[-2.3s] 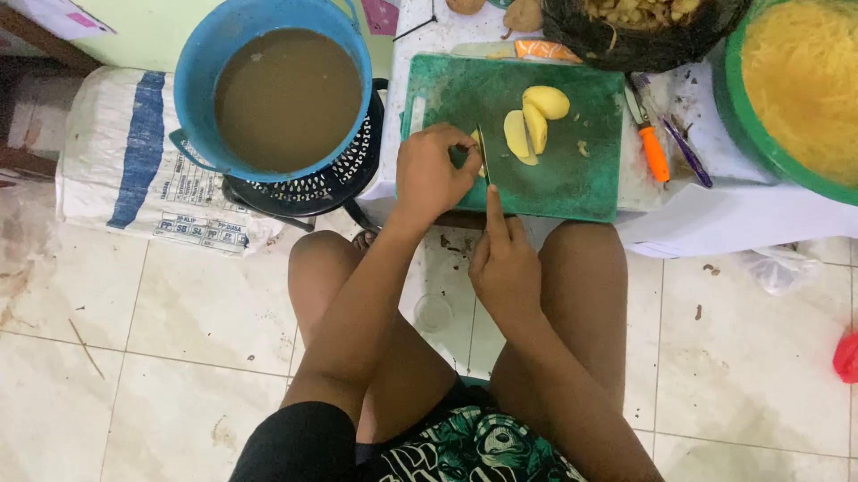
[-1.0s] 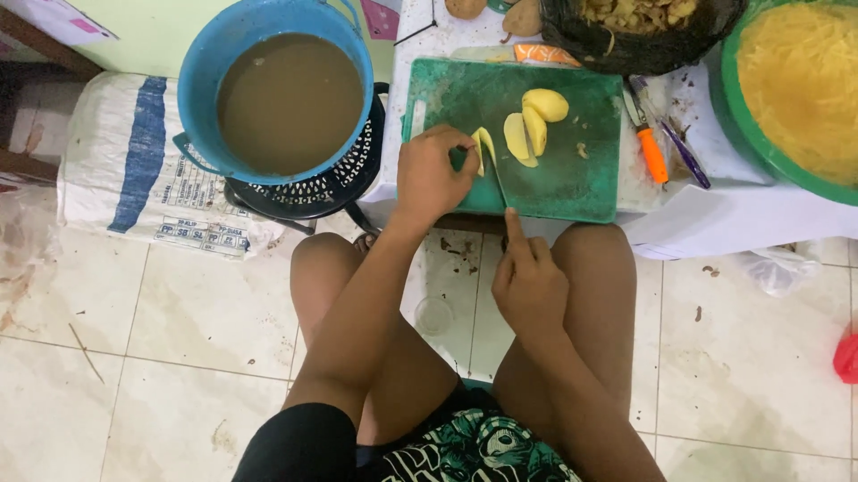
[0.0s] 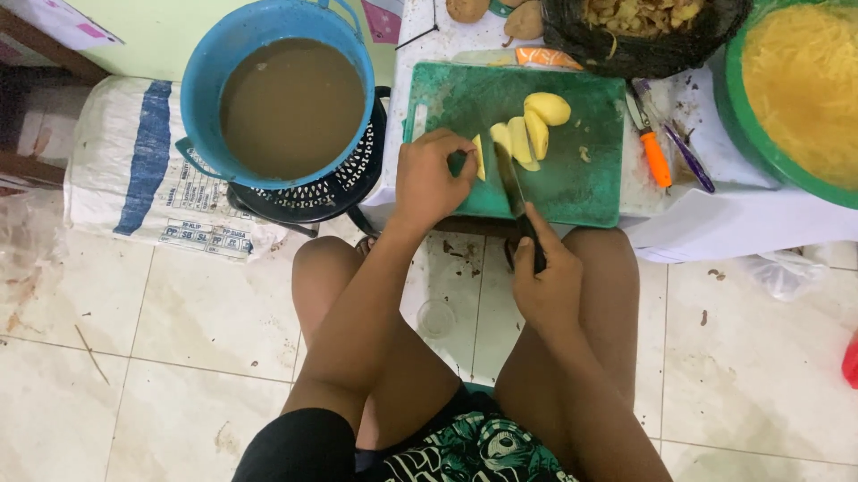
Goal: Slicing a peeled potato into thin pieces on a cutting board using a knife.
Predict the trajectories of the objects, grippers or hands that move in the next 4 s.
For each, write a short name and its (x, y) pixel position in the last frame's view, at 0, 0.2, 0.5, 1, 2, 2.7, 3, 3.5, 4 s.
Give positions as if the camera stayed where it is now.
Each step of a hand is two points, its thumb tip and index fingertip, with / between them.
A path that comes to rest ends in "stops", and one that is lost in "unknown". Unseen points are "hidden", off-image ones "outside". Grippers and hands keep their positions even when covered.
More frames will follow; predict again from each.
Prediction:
black-handled kitchen knife: (517, 204) (523, 202) (543, 201) (562, 194) (488, 183) (484, 171) (490, 175) (492, 173) (497, 195)
thin potato slice: (501, 137) (508, 134) (516, 138) (517, 162) stops
left hand: (473, 149)/(476, 151) (472, 149)/(474, 149) (472, 149)/(474, 150) (473, 152)/(475, 152) (475, 154)/(479, 152) (471, 153)/(477, 152) (472, 162)/(477, 159) (477, 165)/(488, 162) (476, 173)/(485, 154)
right hand: (533, 240)/(528, 206) (536, 238)/(533, 202) (557, 236)/(556, 200) (571, 231)/(579, 193) (494, 248)/(491, 200) (488, 231)/(485, 184) (490, 238)/(491, 189) (495, 237)/(495, 190) (501, 255)/(499, 209)

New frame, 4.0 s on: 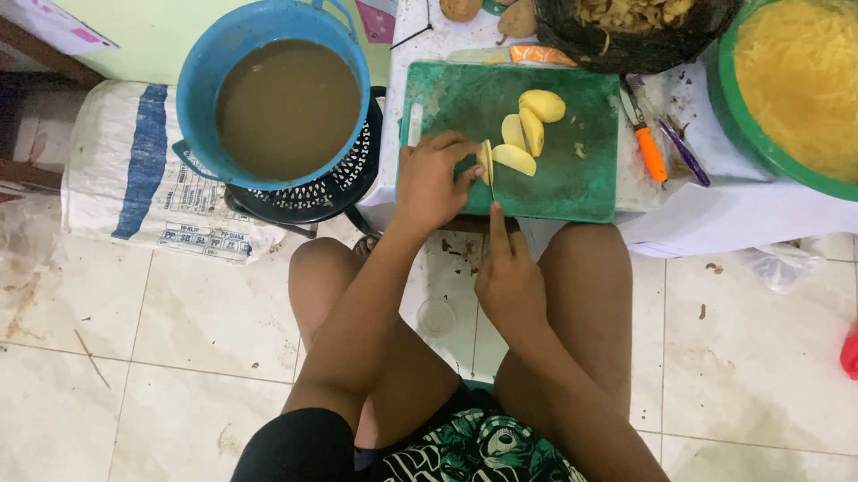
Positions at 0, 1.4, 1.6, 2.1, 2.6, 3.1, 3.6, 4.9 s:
black-handled kitchen knife: (493, 191) (500, 198) (486, 193) (481, 182) (478, 186) (475, 185) (473, 182) (517, 178)
peeled potato piece: (483, 162) (462, 150) (464, 149) (464, 158) (464, 158) (463, 157) (462, 156) hidden
left hand: (473, 170)/(481, 152) (460, 158)/(458, 156) (463, 158)/(462, 155) (458, 155)/(459, 154) (461, 154)/(461, 153) (459, 155)/(460, 154) (456, 155)/(458, 154) (512, 161)/(512, 149)
right hand: (499, 251)/(496, 205) (513, 235)/(511, 194) (496, 234)/(495, 196) (491, 239)/(488, 194) (488, 244)/(483, 200) (484, 245)/(481, 197) (481, 243)/(478, 194) (524, 226)/(509, 191)

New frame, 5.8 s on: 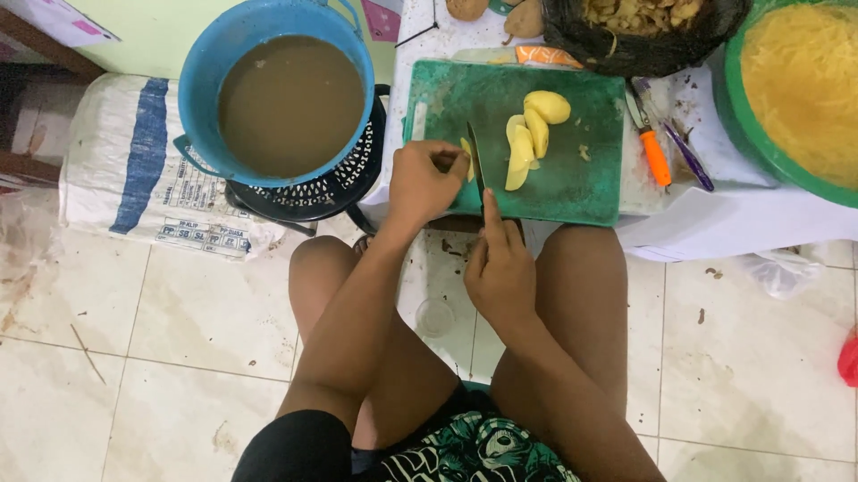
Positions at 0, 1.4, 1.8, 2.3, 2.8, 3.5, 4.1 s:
black-handled kitchen knife: (481, 181) (473, 173) (469, 169) (469, 166) (470, 185) (507, 190) (520, 207)
peeled potato piece: (466, 158) (465, 157) (464, 156) (462, 154) (460, 155) (462, 134) (470, 128)
left hand: (461, 157)/(464, 155) (459, 156)/(464, 155) (457, 156)/(462, 157) (456, 156)/(460, 155) (455, 157)/(456, 155) (456, 141)/(456, 132) (480, 136)/(468, 108)
right hand: (490, 237)/(489, 193) (478, 231)/(475, 182) (473, 231)/(474, 182) (472, 226)/(471, 177) (476, 244)/(474, 198) (521, 234)/(500, 201) (542, 251)/(517, 222)

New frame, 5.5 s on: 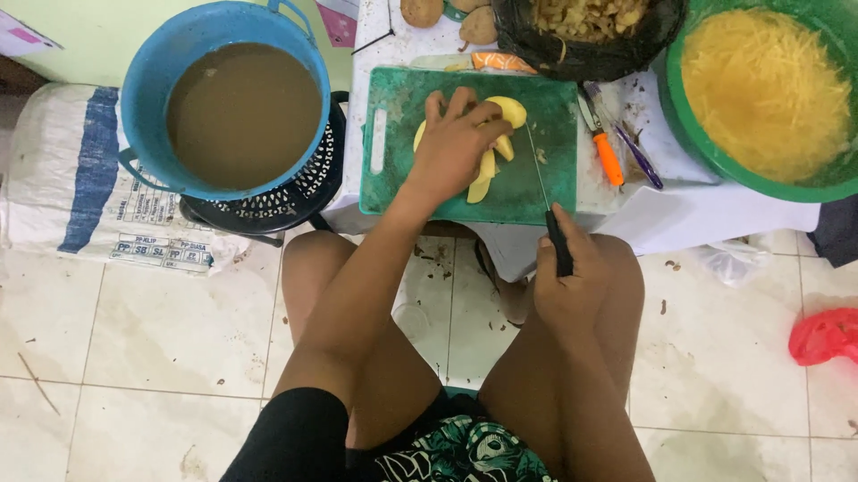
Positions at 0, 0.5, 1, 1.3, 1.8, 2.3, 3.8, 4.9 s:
black-handled kitchen knife: (546, 198) (489, 220) (433, 195) (466, 181) (453, 196) (447, 182) (444, 198) (436, 175)
peeled potato piece: (420, 135) (420, 135) (420, 135) (447, 112) stops
peeled potato wedge: (501, 143) (390, 91) (387, 148) (397, 157) (428, 168) stops
left hand: (486, 135)/(505, 128) (383, 93)/(389, 82) (388, 148)/(383, 143) (395, 159)/(392, 153) (420, 169)/(421, 160) (430, 164)/(428, 159) stops
right hand: (548, 242)/(557, 209) (507, 251)/(505, 219) (454, 235)/(442, 201) (479, 223)/(473, 185) (466, 237)/(464, 200) (460, 239)/(456, 197) (456, 256)/(448, 209) (448, 232)/(440, 187)

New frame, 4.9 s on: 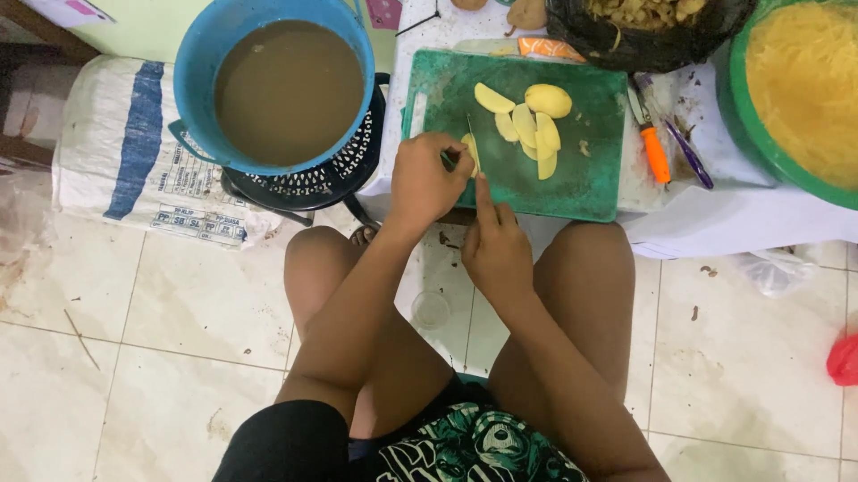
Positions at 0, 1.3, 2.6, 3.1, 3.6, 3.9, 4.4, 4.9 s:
black-handled kitchen knife: (477, 163) (526, 184) (515, 176) (518, 177) (504, 182) (507, 180) (503, 181) (491, 179)
left hand: (466, 150)/(464, 149) (533, 164)/(535, 145) (410, 109)/(409, 129) (402, 123)/(407, 111) (408, 118)/(419, 101) (410, 126)/(422, 106) (407, 95)/(375, 51) (471, 148)/(469, 140)
right hand: (484, 222)/(481, 176) (527, 220)/(517, 187) (532, 224)/(507, 192) (531, 224)/(515, 190) (512, 227)/(510, 188) (514, 224)/(513, 187) (507, 226)/(513, 189) (502, 232)/(500, 192)

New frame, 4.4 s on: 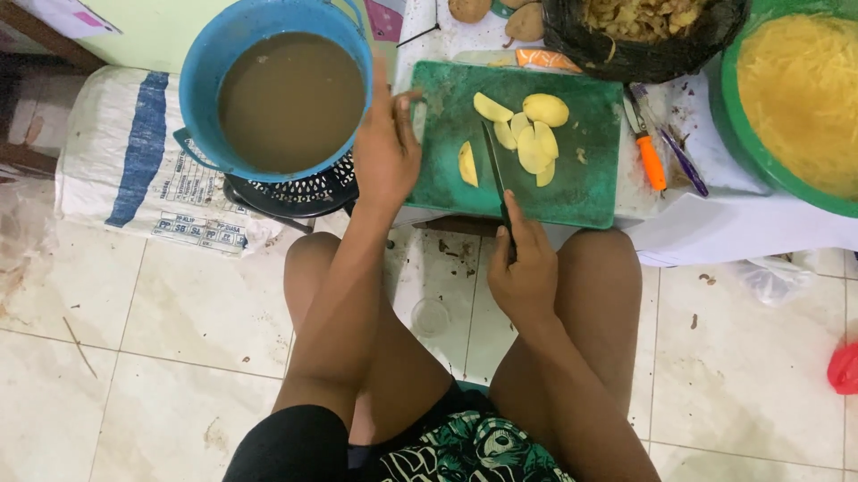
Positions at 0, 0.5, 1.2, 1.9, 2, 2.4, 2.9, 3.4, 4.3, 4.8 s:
black-handled kitchen knife: (500, 187) (488, 185) (478, 185) (473, 174) (474, 177) (477, 191) (477, 194) (473, 176) (524, 184) (521, 191)
left hand: (405, 103)/(375, 61) (468, 156)/(466, 148) (466, 158)/(463, 155) (464, 157)/(462, 155) (465, 158)/(461, 156) (466, 159)/(461, 156) (465, 160)/(460, 156) (464, 159)/(459, 155) (503, 175)/(508, 160) (537, 182)/(529, 164)
right hand: (504, 231)/(510, 195) (499, 237)/(496, 198) (486, 244)/(480, 199) (481, 233)/(474, 187) (482, 236)/(476, 191) (487, 251)/(479, 203) (486, 252)/(480, 206) (480, 232)/(475, 185) (530, 226)/(511, 193) (523, 228)/(509, 205)

